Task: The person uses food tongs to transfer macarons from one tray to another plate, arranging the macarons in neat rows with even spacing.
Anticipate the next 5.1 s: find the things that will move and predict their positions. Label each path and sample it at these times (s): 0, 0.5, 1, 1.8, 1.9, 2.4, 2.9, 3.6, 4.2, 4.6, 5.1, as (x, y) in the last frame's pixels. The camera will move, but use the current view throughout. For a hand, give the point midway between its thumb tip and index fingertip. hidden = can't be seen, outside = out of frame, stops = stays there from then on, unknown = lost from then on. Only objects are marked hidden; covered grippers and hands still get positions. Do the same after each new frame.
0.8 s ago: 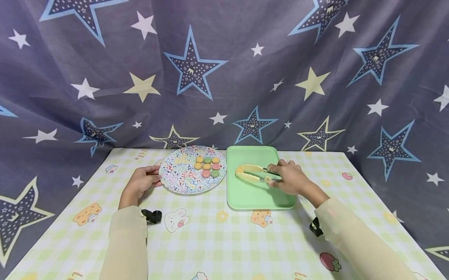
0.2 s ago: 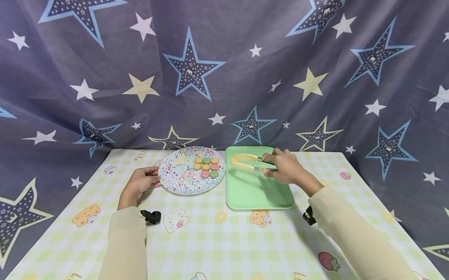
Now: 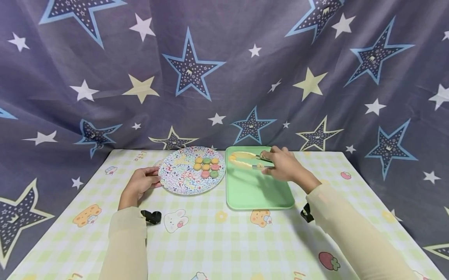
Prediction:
yellow-tipped food tongs: (256, 161) (248, 160) (237, 163) (226, 167) (225, 167) (220, 169) (219, 171) (219, 171) (221, 164) (230, 158) (252, 154)
yellow macaron: (233, 157) (225, 157) (213, 161) (204, 166) (202, 166) (198, 169) (197, 172) stops
right hand: (254, 162) (246, 161) (236, 163) (226, 167) (225, 168) (220, 170) (218, 171) (218, 170) (222, 163) (231, 158) (250, 154)

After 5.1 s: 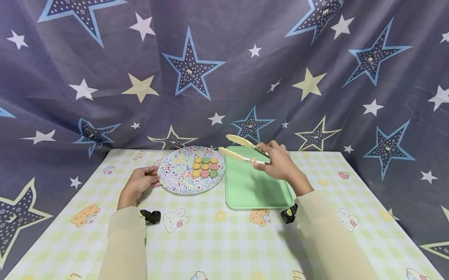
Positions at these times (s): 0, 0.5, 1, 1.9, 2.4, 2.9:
yellow-tipped food tongs: (251, 153) (276, 156) (296, 156) (301, 163) stops
right hand: (249, 154) (274, 155) (293, 159) (300, 168) (298, 173) (298, 173)

